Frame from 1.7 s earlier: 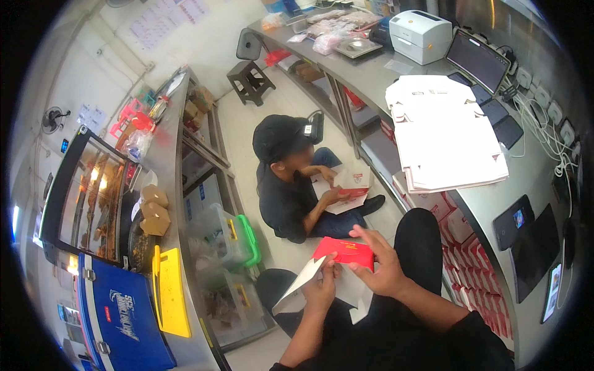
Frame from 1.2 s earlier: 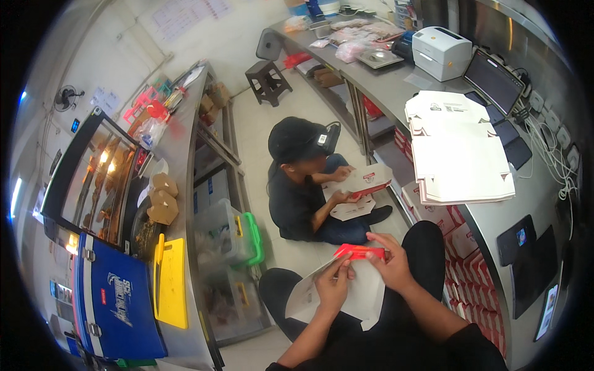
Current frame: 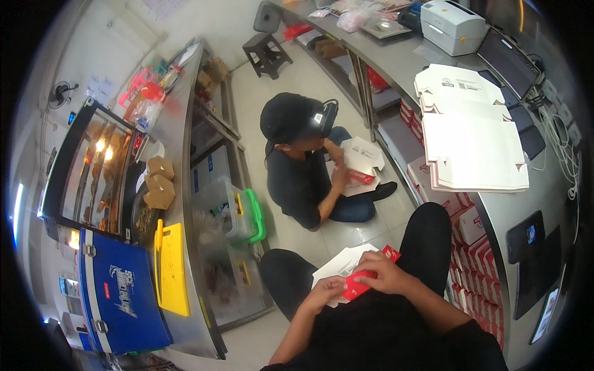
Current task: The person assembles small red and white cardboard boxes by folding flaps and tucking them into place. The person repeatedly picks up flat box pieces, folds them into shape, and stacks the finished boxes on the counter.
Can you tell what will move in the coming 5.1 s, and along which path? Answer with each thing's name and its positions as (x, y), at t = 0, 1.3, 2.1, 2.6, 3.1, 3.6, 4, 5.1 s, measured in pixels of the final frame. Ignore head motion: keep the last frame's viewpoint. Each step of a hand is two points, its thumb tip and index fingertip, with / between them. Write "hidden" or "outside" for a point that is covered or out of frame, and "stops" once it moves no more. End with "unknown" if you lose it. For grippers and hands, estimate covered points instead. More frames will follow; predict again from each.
red and white cardboard box: (355, 274) (351, 267) (350, 271) (354, 291) (354, 293) (350, 265) (353, 262) (347, 261)
left hand: (346, 285)/(350, 283) (343, 279)/(338, 265) (343, 281)/(340, 271) (351, 302)/(351, 282) (349, 294)/(344, 276) (158, 308)/(141, 302) (89, 333)/(83, 341) (99, 337)/(94, 340)
right hand: (357, 279)/(358, 274) (353, 282)/(347, 265) (355, 284)/(352, 275) (354, 280)/(358, 275) (357, 279)/(356, 274) (359, 260)/(358, 254) (350, 264)/(353, 253) (349, 258)/(353, 250)

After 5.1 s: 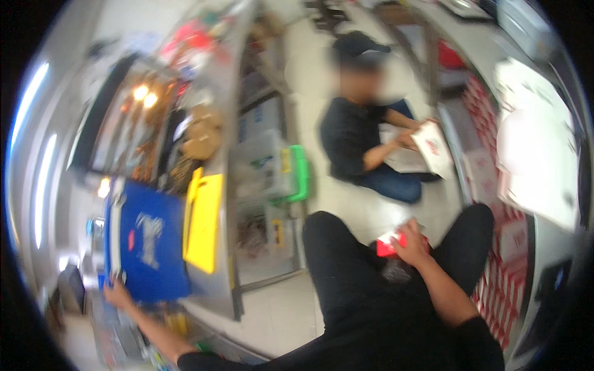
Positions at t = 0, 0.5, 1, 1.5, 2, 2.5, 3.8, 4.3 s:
red and white cardboard box: (392, 243) (394, 254) (401, 246) (402, 244) (399, 246) (380, 265) (376, 253) (382, 254)
left hand: (114, 273)/(108, 275) (87, 246)/(81, 246) (99, 237)/(90, 238) (91, 243)/(85, 248) (96, 259)/(89, 264) (370, 295)/(359, 264) (340, 242)/(357, 232) (350, 258)/(350, 253)
right hand: (394, 240)/(400, 234) (399, 245)/(404, 239) (396, 237)/(403, 234) (396, 236)/(403, 234) (394, 234)/(401, 232) (384, 266)/(387, 262) (388, 287)/(402, 258) (407, 272)/(419, 238)

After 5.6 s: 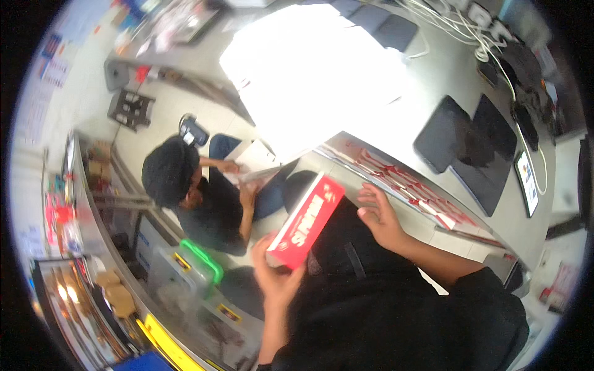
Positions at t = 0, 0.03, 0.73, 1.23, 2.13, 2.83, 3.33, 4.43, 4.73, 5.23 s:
red and white cardboard box: (306, 221) (314, 208) hidden hidden hidden hidden hidden hidden hidden hidden
red and white cardboard box: (316, 79) (316, 79) (316, 79) (316, 79) (294, 52) (313, 58) (313, 64) outside (270, 189) (215, 295)
left hand: (307, 258)/(281, 237) (310, 245)/(286, 223) (374, 184)/(370, 170) (344, 130)/(317, 87) (324, 95)/(323, 96) (323, 135)/(316, 96) (307, 145)/(312, 110) (227, 94)/(214, 62) (318, 268)/(304, 252) (238, 300)/(231, 283)
right hand: (355, 223)/(358, 195) (360, 215)/(366, 192) (376, 242)/(374, 240) (349, 232)/(350, 230) (360, 211)/(360, 210) (327, 218)/(320, 212) (341, 174)/(339, 172) (323, 137)/(327, 94) (333, 227)/(326, 188) (283, 306)/(257, 285)

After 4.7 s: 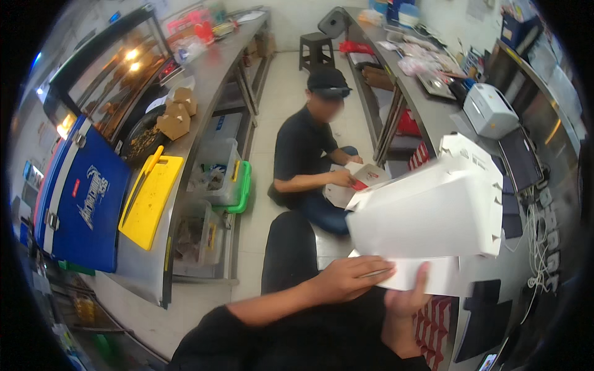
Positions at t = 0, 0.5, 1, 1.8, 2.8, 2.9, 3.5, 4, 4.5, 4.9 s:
red and white cardboard box: (418, 223) (279, 224) (311, 233) (332, 242) (341, 242) (342, 240) (346, 250) (328, 274) (338, 264) (331, 261)
left hand: (373, 287)/(391, 269) (297, 247)/(306, 234) (337, 259)/(349, 258) (338, 260)/(350, 270) (331, 246)/(339, 238) (329, 247)/(338, 239) (343, 262)/(343, 230) (321, 290)/(320, 289) (304, 278)/(307, 279) (317, 277)/(322, 274)
right hand: (413, 274)/(423, 254) (318, 285)/(322, 255) (334, 277)/(336, 258) (339, 276)/(345, 255) (347, 264)/(369, 237) (352, 258)/(374, 231) (365, 232)/(372, 216) (347, 248)/(338, 249) (337, 276)/(341, 270) (333, 269)/(336, 262)

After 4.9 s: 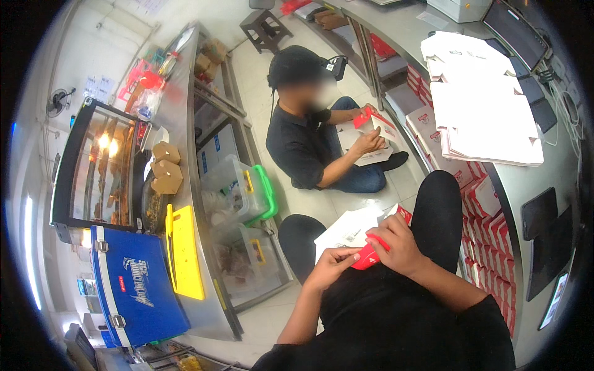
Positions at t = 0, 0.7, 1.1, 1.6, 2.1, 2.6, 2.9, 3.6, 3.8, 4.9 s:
red and white cardboard box: (360, 241) (358, 247) (359, 235) (360, 226) (368, 242) (369, 226) (369, 232) (371, 238) stops
left hand: (359, 256)/(364, 250) (359, 252)/(365, 245) (358, 252)/(365, 245) (356, 243)/(357, 234) (339, 240)/(346, 225) (332, 238)/(336, 227) (348, 239)/(353, 228) (365, 247)/(361, 237) (355, 253)/(356, 232) (363, 250)/(356, 230)
right hand: (369, 244)/(369, 236) (381, 245)/(379, 237) (379, 252)/(376, 247) (385, 234)/(383, 229) (376, 252)/(372, 231) (387, 234)/(386, 217) (376, 248)/(370, 232) (376, 252)/(372, 242) (380, 250)/(378, 240) (375, 238)/(371, 234)

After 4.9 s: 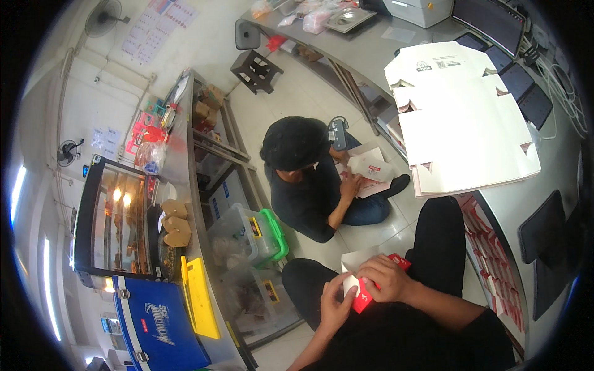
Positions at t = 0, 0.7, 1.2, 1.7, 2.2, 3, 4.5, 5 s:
red and white cardboard box: (364, 281) (361, 274) (360, 266) (353, 275) (339, 279) (344, 284) (380, 312) (425, 241)
left hand: (358, 289)/(350, 272) (350, 289)/(330, 278) (315, 274)/(324, 273) (317, 278)/(326, 273) (299, 291)/(306, 277) (304, 295)/(312, 278) (350, 314)/(333, 279) (403, 264)/(387, 241)
right hand: (365, 280)/(360, 277) (360, 276)/(364, 256) (402, 252)/(387, 238) (379, 294)/(382, 267) (367, 300)/(366, 267) (370, 296)/(383, 269) (402, 316)/(404, 289) (462, 276)/(488, 246)

